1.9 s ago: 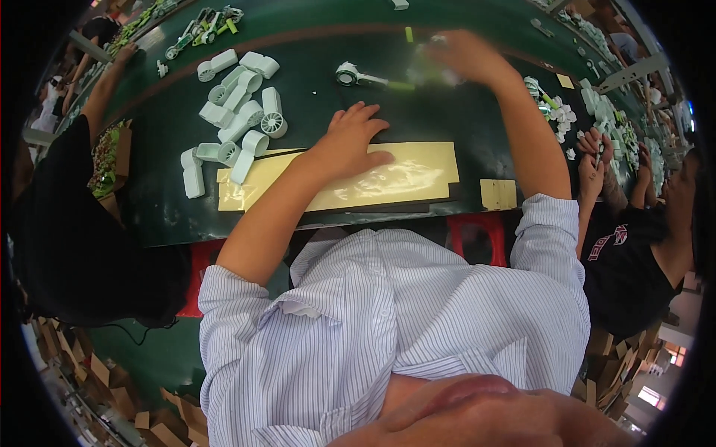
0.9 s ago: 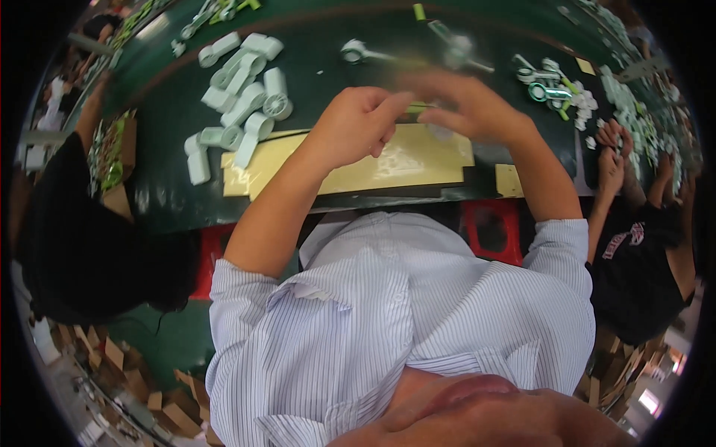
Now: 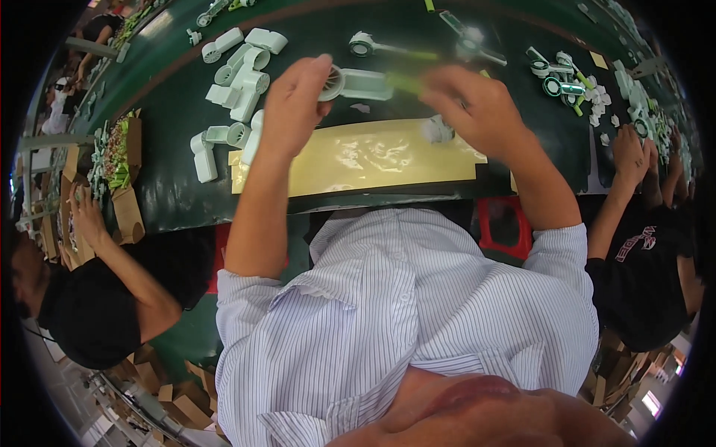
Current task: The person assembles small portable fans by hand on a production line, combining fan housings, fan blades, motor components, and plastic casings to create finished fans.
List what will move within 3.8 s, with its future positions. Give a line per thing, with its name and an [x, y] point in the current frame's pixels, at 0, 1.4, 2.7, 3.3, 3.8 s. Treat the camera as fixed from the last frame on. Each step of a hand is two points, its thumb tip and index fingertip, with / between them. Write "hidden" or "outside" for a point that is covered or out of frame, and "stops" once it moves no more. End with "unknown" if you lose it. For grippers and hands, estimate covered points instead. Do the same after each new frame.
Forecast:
fan front assembly with motor and green battery: [439, 123] [403, 120] [416, 170] [420, 186] [422, 182]
mint green fan housing: [351, 84] [397, 59] [461, 113] [452, 124] [445, 111]
long yellow adhesive backing sheet: [360, 158] [360, 158] [392, 164] [391, 157] [391, 157]
left hand: [333, 64]/[336, 75] [396, 64]/[404, 65] [441, 129]/[446, 132] [435, 134]/[435, 128] [437, 130]/[439, 123]
right hand: [428, 97]/[427, 81] [412, 69]/[417, 49] [488, 177]/[486, 167] [503, 158]/[505, 142] [453, 121]/[449, 111]

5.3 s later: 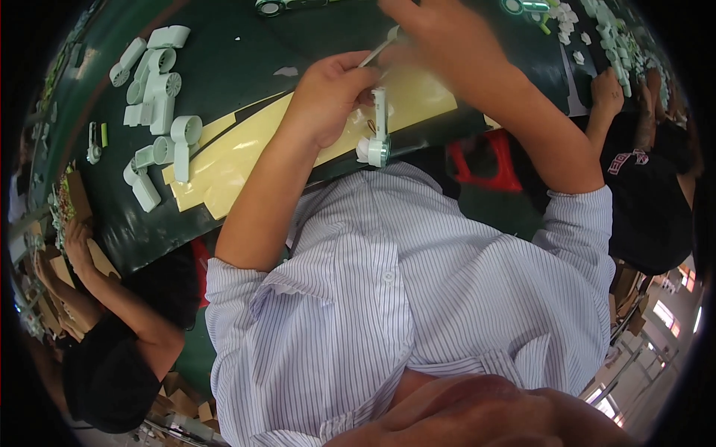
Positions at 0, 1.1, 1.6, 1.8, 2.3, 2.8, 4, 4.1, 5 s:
fan front assembly with motor and green battery: [378, 132] [378, 131] [378, 134] [375, 127] [377, 133] [356, 91] [377, 25] [382, 17] [403, 14]
mint green fan housing: [386, 47] [382, 41] [367, 44] [371, 38] [368, 37] [312, 9] [312, 9] [309, 21] [314, 39]
left hand: [379, 75]/[388, 63] [374, 64]/[381, 54] [369, 60]/[368, 54] [365, 58]/[369, 52] [366, 53]/[377, 55] [305, 17]/[340, 16] [318, 32]/[319, 2] [321, 41]/[315, 11] [343, 55]/[322, 24]
right hand: [393, 47]/[395, 6] [403, 14]/[385, 3] [391, 15]/[372, 4] [384, 13]/[369, 2] [376, 9]/outside [417, 8]/[390, 16] [389, 32]/[359, 38] [388, 36]/[363, 36] [398, 47]/[390, 27]

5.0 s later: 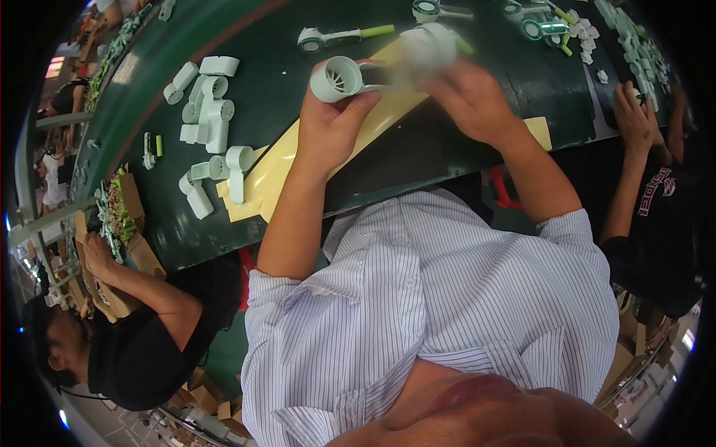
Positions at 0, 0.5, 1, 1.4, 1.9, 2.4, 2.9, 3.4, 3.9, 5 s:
fan front assembly with motor and green battery: [427, 54] [423, 50] [405, 63] [388, 78] [388, 85] [373, 99] [379, 104] [386, 105] [397, 92] outside
mint green fan housing: [351, 78] [357, 77] [367, 90] [366, 92] [371, 87] [367, 89] [379, 88] [386, 91] [388, 74] outside
left hand: [377, 93]/[358, 64] [384, 95]/[362, 63] [391, 107]/[369, 72] [400, 111]/[375, 65] [396, 90]/[371, 61] [347, 110]/[340, 63] [390, 119]/[370, 75] [388, 105]/[373, 71] [273, 67]/[331, 62] [363, 159]/[360, 125]
right hand: [424, 86]/[417, 66] [423, 84]/[417, 64] [420, 95]/[411, 69] [420, 99]/[403, 74] [417, 103]/[407, 77] [418, 93]/[395, 61] [418, 102]/[400, 65] [414, 106]/[400, 80] [423, 123]/[404, 90] outside

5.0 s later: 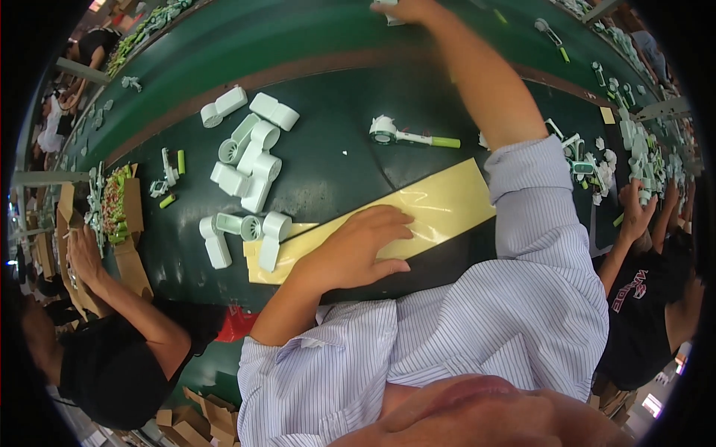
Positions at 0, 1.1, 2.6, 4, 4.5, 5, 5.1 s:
mint green fan housing: [274, 111] [286, 108] [362, 191] [430, 172] [426, 160] [321, 159] [219, 183]
fan front assembly with motor and green battery: hidden [500, 130] [445, 251] [426, 251] [419, 243] [354, 251] [300, 260]
left hand: [405, 267]/[410, 235] [291, 101]/[268, 83] [370, 194]/[385, 169] [430, 194]/[405, 130] [428, 196]/[420, 178] [311, 206]/[338, 178] [227, 234]/[253, 185]
right hand: [394, 0]/[416, 2] [538, 55]/[500, 34] [441, 209]/[432, 206] [437, 198]/[434, 159] [437, 187]/[434, 155] [473, 235]/[469, 216] [442, 254]/[434, 236]

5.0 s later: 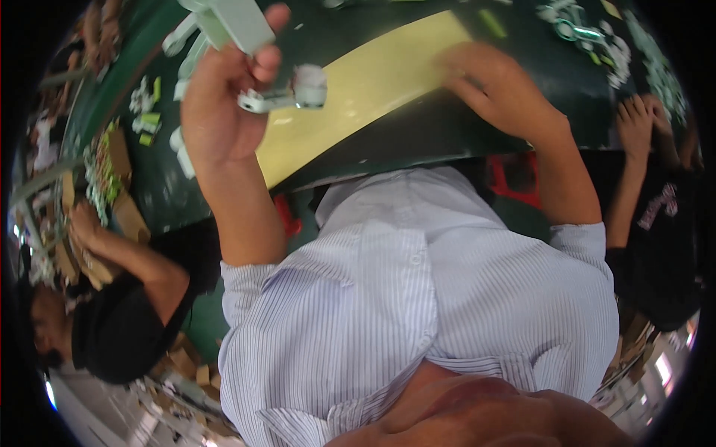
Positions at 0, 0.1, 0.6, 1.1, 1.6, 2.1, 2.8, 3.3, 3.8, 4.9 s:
long yellow adhesive backing sheet: [358, 89] [344, 93] [337, 101] [466, 3] [289, 69] [282, 147] [279, 298] [328, 373] [335, 371] [310, 375]
mint green fan housing: [233, 17] [137, 67] [129, 153] [189, 238] [298, 277] [337, 272] [284, 284] [322, 370] [329, 354] [298, 332]
fan front assembly with motor and green battery: [285, 94] [223, 114] [213, 192] [248, 263] [318, 311] [357, 280] [326, 295] [337, 351] [341, 344] [320, 341]
left hand: [220, 53]/[248, 23] [141, 101]/[161, 51] [144, 184]/[147, 143] [198, 260]/[190, 213] [306, 297]/[305, 275] [339, 283]/[346, 260] [304, 295]/[294, 281] [329, 363]/[326, 364] [336, 353]/[337, 354] [308, 338]/[306, 331]
right hand: [452, 79]/[442, 59] [418, 105]/[402, 83] [389, 74]/[367, 42] outside [392, 45]/[369, 23] [354, 115]/[357, 107] [307, 227]/[299, 213] [301, 216]/[299, 205] [284, 221]/[287, 210] [273, 229]/[280, 209]

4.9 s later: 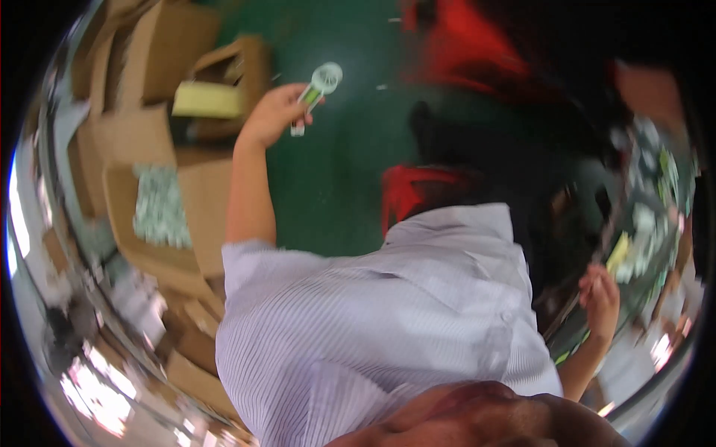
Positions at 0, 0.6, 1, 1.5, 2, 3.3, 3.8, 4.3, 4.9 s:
mint green fan housing: [319, 86] [623, 312] [633, 292] [616, 278] [607, 288] [599, 306] stops
fan front assembly with motor and green battery: [298, 126] [587, 318] [607, 296] [589, 285] [582, 295] [578, 296] stops
left hand: [307, 104]/[317, 99] [611, 314]/[609, 312] [629, 292]/[623, 292] [610, 280]/[606, 278] [602, 292]/[603, 282] [596, 302]/[595, 292] stops
right hand: [598, 278]/[591, 266] [568, 354]/[572, 351] [596, 305]/[603, 298] [599, 283]/[605, 278] [603, 311]/[604, 302] [599, 311]/[601, 309] [599, 312]/[602, 308] [596, 313]/[597, 312] [596, 313]/[601, 315]

